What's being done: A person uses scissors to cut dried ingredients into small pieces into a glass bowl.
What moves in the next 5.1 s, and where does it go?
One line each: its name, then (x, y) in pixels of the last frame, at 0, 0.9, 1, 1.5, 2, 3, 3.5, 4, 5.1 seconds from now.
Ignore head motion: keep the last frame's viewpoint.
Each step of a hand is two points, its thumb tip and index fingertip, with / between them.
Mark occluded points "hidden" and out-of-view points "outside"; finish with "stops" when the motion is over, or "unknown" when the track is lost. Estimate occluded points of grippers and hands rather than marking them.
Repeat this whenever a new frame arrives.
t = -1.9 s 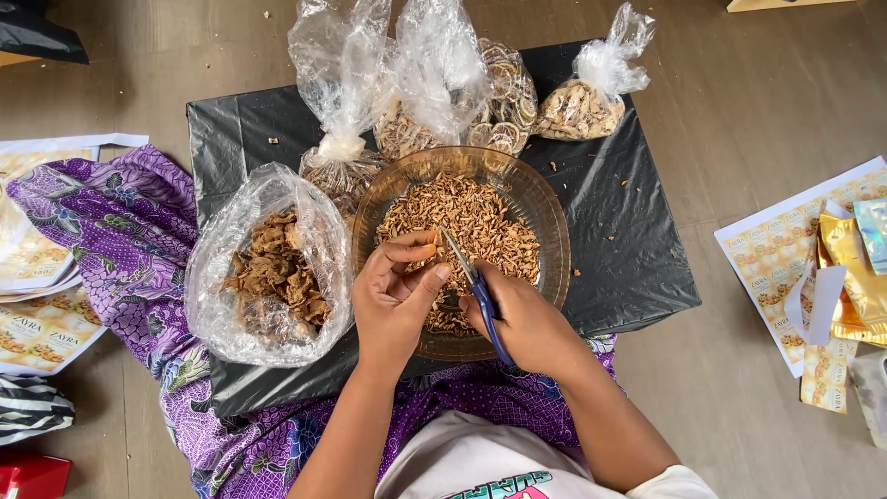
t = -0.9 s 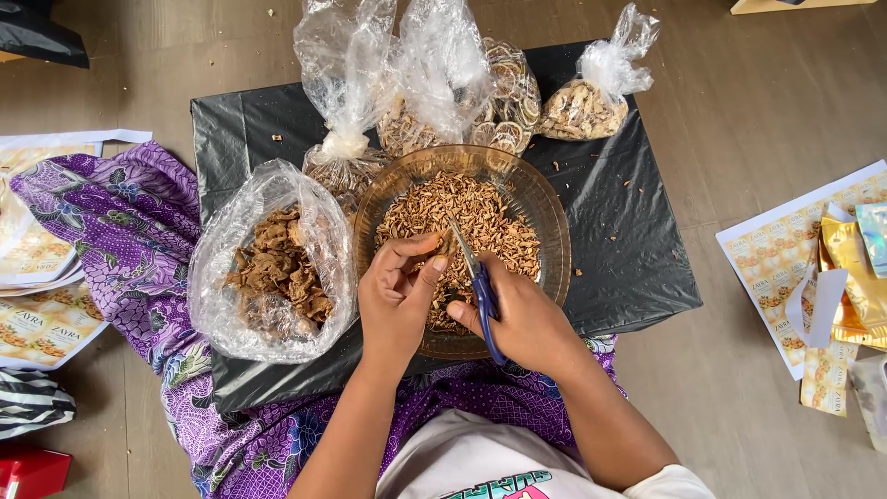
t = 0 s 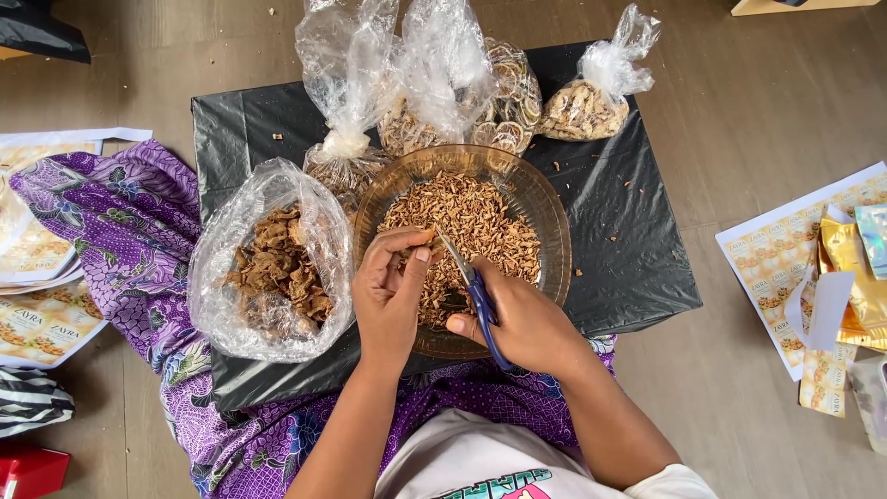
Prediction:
piece of dried brown ingredient: (427, 245) (415, 245) (421, 249) (417, 246) (407, 236) (400, 238) (400, 239) (406, 239) (411, 239)
left hand: (420, 249)/(426, 235) (418, 245)/(416, 231) (426, 248)/(425, 237) (420, 242)/(424, 230) (412, 241)/(400, 217) (391, 235)/(383, 198) (392, 242)/(384, 203) (397, 239)/(394, 200) (402, 238)/(393, 203)
right hand: (452, 321)/(474, 273) (456, 307)/(475, 272) (450, 314)/(475, 270) (464, 303)/(470, 281) (447, 321)/(472, 275) (450, 324)/(467, 286) (452, 320)/(466, 290) (451, 323)/(469, 290) (449, 316)/(470, 281)

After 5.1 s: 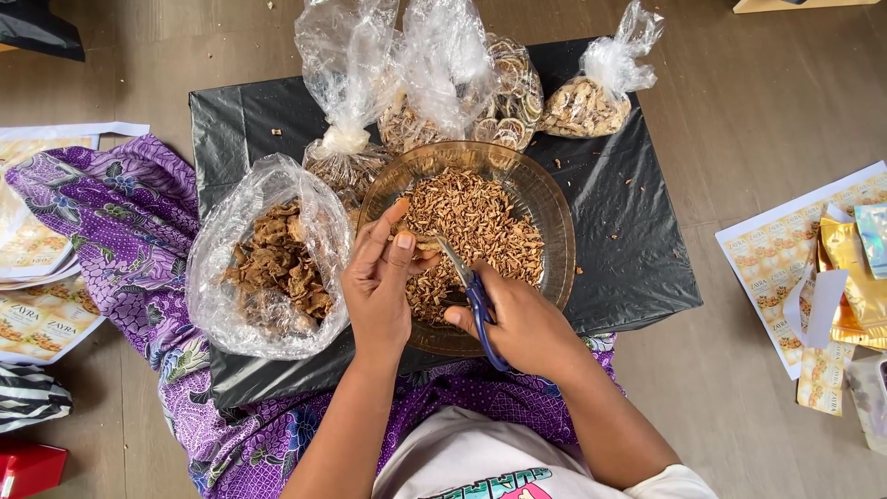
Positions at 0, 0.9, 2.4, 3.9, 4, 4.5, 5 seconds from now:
piece of dried brown ingredient: (412, 237) (414, 235) (416, 234) (431, 242) (432, 243) (441, 253) (429, 250)
left hand: (403, 236)/(394, 201) (413, 237)/(407, 203) (416, 235)/(412, 203) (443, 255)/(430, 257) (442, 255)/(429, 253) (448, 260)/(437, 241) (431, 256)/(432, 241)

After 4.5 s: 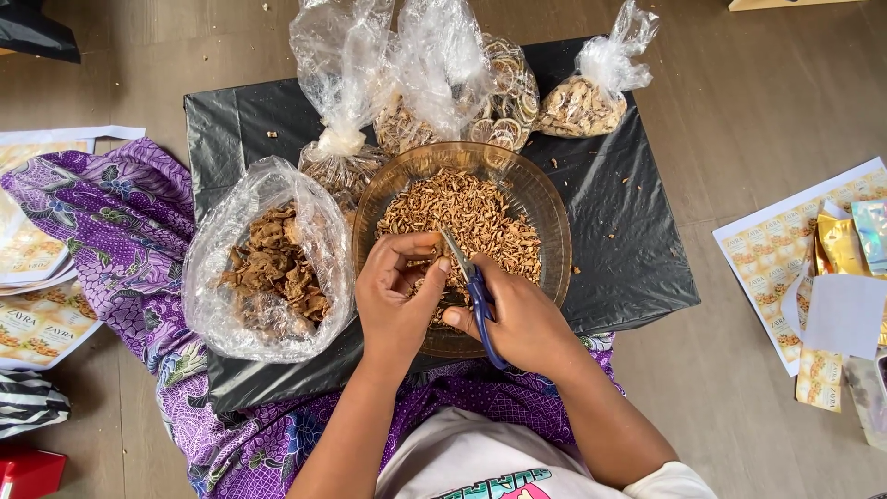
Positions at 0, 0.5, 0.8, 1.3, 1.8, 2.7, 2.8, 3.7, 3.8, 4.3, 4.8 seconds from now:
piece of dried brown ingredient: (438, 252) (426, 250) (430, 251) (431, 248) (434, 255) (421, 250) (422, 249) (417, 252) stops
left hand: (445, 259)/(434, 240) (429, 255)/(429, 241) (437, 257)/(433, 240) (439, 258)/(430, 240) (443, 263)/(440, 244) (430, 255)/(426, 240) (430, 256)/(426, 239) (429, 257)/(426, 240) (427, 257)/(425, 236) stops
right hand: (446, 311)/(474, 265) (444, 321)/(470, 273) (443, 319)/(468, 272) (463, 303)/(470, 274) (449, 316)/(476, 271) (443, 319)/(472, 272) (451, 307)/(470, 273) stops

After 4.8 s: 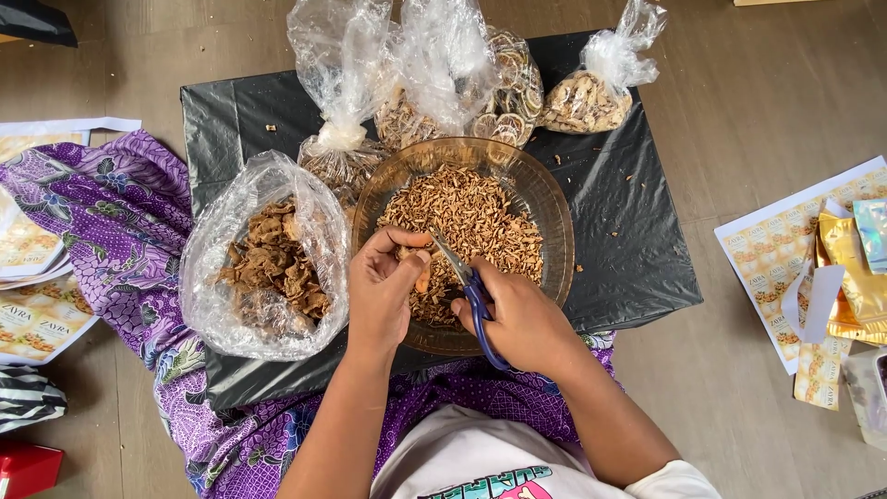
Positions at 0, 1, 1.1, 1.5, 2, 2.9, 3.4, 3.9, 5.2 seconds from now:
piece of dried brown ingredient: (414, 252) (411, 240) (413, 239) (409, 227) (429, 241) (426, 243) stops
left hand: (424, 259)/(427, 244) (419, 246)/(415, 227) (423, 248)/(411, 220) (411, 237)/(403, 210) (424, 246)/(423, 235) (423, 248)/(420, 241) (409, 238)/(413, 234) (411, 239)/(420, 232) (424, 245)/(429, 212)

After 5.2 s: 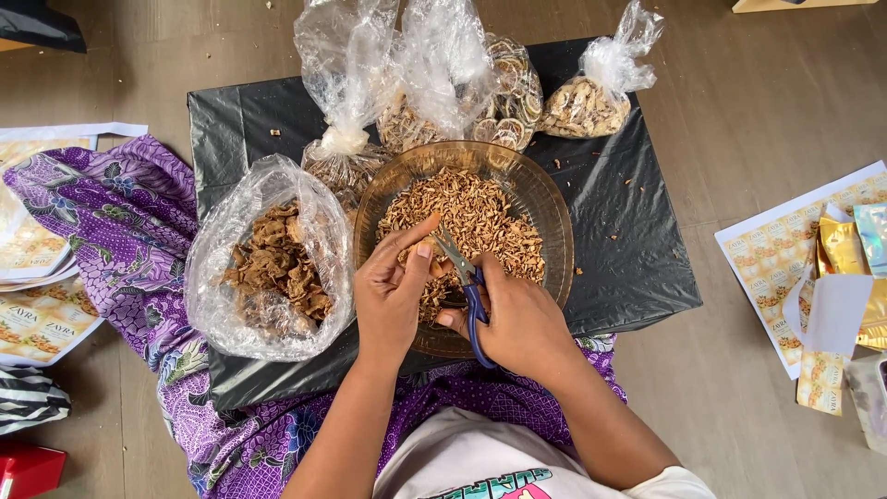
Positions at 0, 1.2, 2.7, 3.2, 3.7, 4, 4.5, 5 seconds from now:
piece of dried brown ingredient: (424, 245) (422, 239) (411, 231) (412, 232) (430, 239) (430, 241) (432, 242) (439, 240)
left hand: (426, 247)/(432, 214) (420, 239)/(419, 227) (409, 237)/(397, 194) (414, 238)/(403, 196) (423, 242)/(416, 224) (418, 240)/(420, 228) (419, 241)/(423, 232) (431, 243)/(431, 238)
right hand: (446, 316)/(477, 277) (445, 313)/(478, 280) (449, 311)/(474, 276) (450, 306)/(471, 281) (447, 317)/(472, 274) (453, 302)/(473, 282) (445, 319)/(472, 277) (454, 297)/(478, 270)

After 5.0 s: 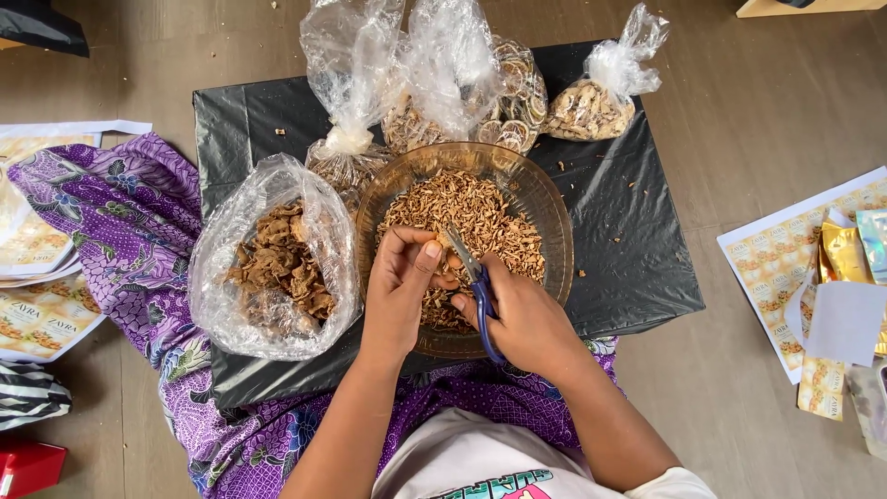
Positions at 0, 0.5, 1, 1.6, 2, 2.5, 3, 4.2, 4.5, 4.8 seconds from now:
piece of dried brown ingredient: (441, 241) (431, 241) (429, 243) (428, 245) (425, 243) (423, 243) (425, 241) (445, 239) stops
left hand: (433, 244)/(433, 238) (425, 240)/(427, 236) (421, 240)/(425, 240) (427, 245)/(426, 240) (423, 242)/(426, 237) (416, 238)/(425, 230) (416, 239)/(416, 234) (441, 247)/(446, 230) (441, 248)/(445, 233) (436, 248)/(438, 240)
right hand: (455, 298)/(480, 271) (448, 314)/(477, 274) (463, 307)/(476, 275) (447, 317)/(477, 278) (462, 304)/(477, 274) (448, 315)/(473, 277) (453, 300)/(473, 279) (448, 318)/(471, 273) stops

